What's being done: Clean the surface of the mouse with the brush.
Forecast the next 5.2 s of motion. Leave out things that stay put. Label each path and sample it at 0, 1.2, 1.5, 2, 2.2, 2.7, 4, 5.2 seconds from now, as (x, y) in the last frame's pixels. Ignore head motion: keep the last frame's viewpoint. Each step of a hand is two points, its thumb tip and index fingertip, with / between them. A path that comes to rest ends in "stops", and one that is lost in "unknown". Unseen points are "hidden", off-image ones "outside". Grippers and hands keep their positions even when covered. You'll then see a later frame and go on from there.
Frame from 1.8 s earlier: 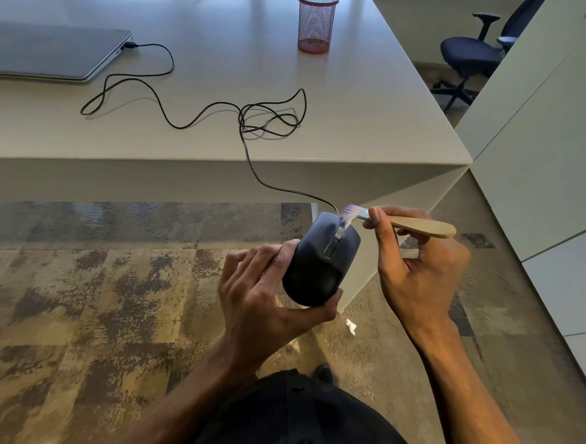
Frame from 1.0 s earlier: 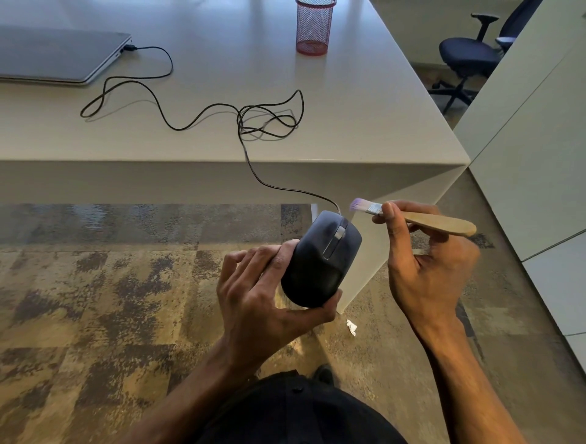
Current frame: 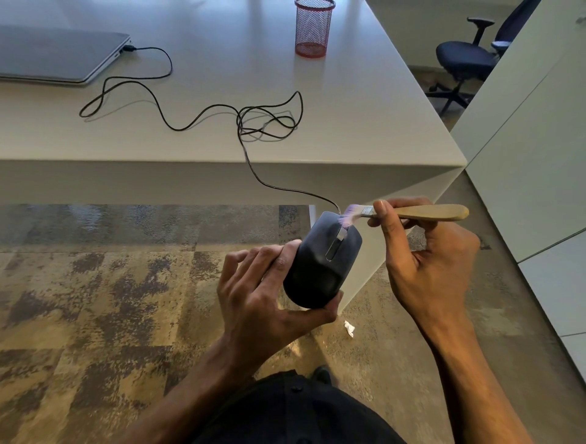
black wired computer mouse: (322, 260) (322, 258) (322, 258) (314, 254) (315, 253) (313, 255) (301, 250) (322, 243)
small wooden-handled brush: (407, 212) (397, 208) (400, 207) (410, 226) (407, 228) (383, 238) (362, 216) (409, 202)
left hand: (338, 290)/(296, 243) (338, 288)/(296, 242) (336, 287)/(293, 243) (333, 280)/(290, 238) (334, 280)/(291, 237) (333, 283)/(289, 240) (321, 274)/(280, 235) (338, 268)/(298, 231)
right hand: (387, 203)/(379, 202) (380, 200)/(376, 199) (386, 198)/(380, 195) (391, 214)/(377, 222) (387, 215)/(376, 223) (355, 229)/(346, 240) (340, 210)/(330, 214) (388, 193)/(382, 195)

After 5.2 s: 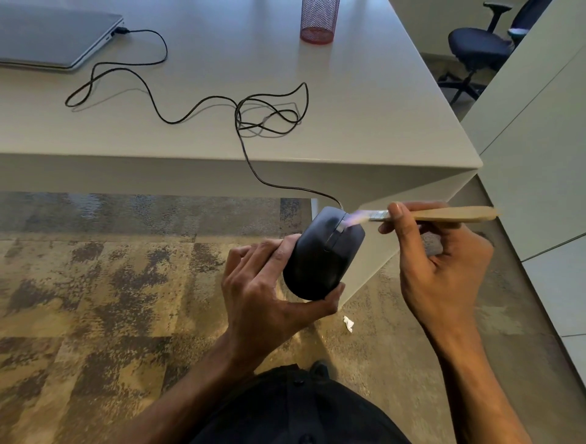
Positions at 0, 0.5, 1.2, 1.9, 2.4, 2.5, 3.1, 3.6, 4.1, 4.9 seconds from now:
small wooden-handled brush: (421, 215) (405, 244) (397, 258) (416, 234) (432, 204) (433, 200) (416, 207) (410, 193) (361, 247) (427, 230)
right hand: (398, 204)/(391, 205) (387, 234)/(368, 244) (375, 255)/(360, 262) (404, 222)/(386, 237) (421, 190)/(401, 199) (425, 185)/(404, 195) (395, 198)/(375, 213) (395, 183)/(382, 191) (343, 242)/(328, 253) (412, 218)/(394, 229)

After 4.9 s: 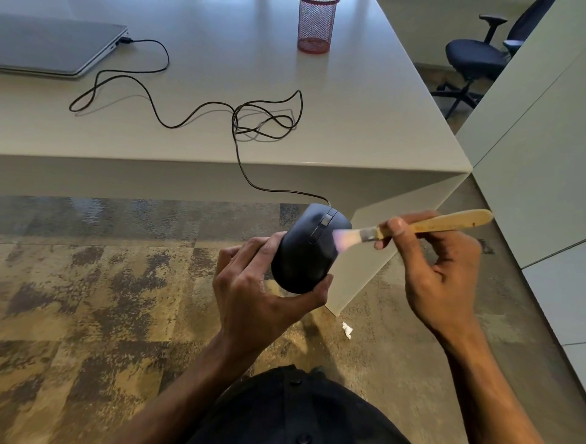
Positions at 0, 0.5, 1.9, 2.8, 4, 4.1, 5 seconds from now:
black wired computer mouse: (310, 248) (312, 250) (320, 251) (315, 245) (318, 242) (319, 242) (331, 236)
small wooden-handled brush: (413, 228) (405, 219) (397, 193) (415, 216) (400, 197) (414, 208) (424, 221)
left hand: (328, 273)/(286, 237) (332, 276)/(289, 237) (339, 276)/(296, 235) (334, 268)/(292, 232) (338, 264)/(296, 230) (339, 264)/(296, 231) (356, 257)/(306, 223)
right hand: (398, 216)/(382, 228) (387, 204)/(374, 217) (381, 181)/(365, 194) (402, 199)/(385, 216) (388, 187)/(379, 193) (399, 197)/(385, 208) (410, 210)/(394, 227)

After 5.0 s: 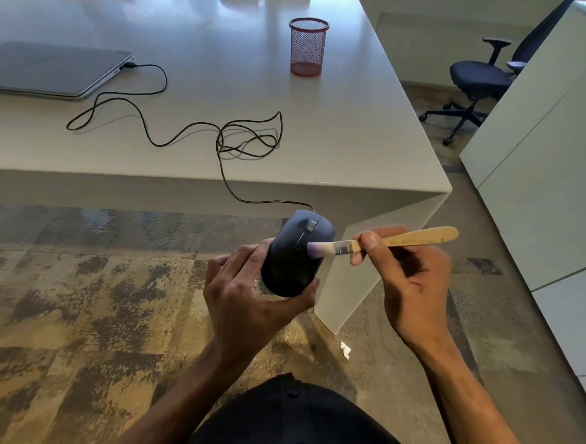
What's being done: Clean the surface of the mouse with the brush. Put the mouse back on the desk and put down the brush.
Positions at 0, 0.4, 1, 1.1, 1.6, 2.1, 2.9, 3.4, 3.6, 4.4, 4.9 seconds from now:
black wired computer mouse: (297, 254) (301, 258) (302, 261) (304, 262) (305, 259) (314, 258) (318, 236) (321, 156) (309, 97) (303, 75) (308, 89)
small wooden-handled brush: (384, 242) (387, 233) (383, 233) (382, 229) (386, 219) (377, 210) (415, 214) (438, 156) (422, 114) (363, 28) (356, 20)
left hand: (319, 276)/(275, 240) (325, 283)/(280, 245) (324, 286)/(278, 248) (325, 286)/(279, 247) (325, 284)/(281, 246) (334, 284)/(287, 246) (343, 255)/(293, 227) (344, 164)/(302, 149) (330, 102)/(290, 91) (323, 73)/(293, 83) (326, 92)/(294, 102)
right hand: (370, 230)/(354, 247) (371, 224)/(366, 219) (368, 222)/(367, 209) (369, 217)/(367, 204) (363, 210)/(367, 194) (358, 200)/(360, 183) (404, 203)/(392, 199) (428, 147)/(414, 141) (414, 106)/(401, 99) (358, 23)/(359, 19) (352, 15)/(355, 15)

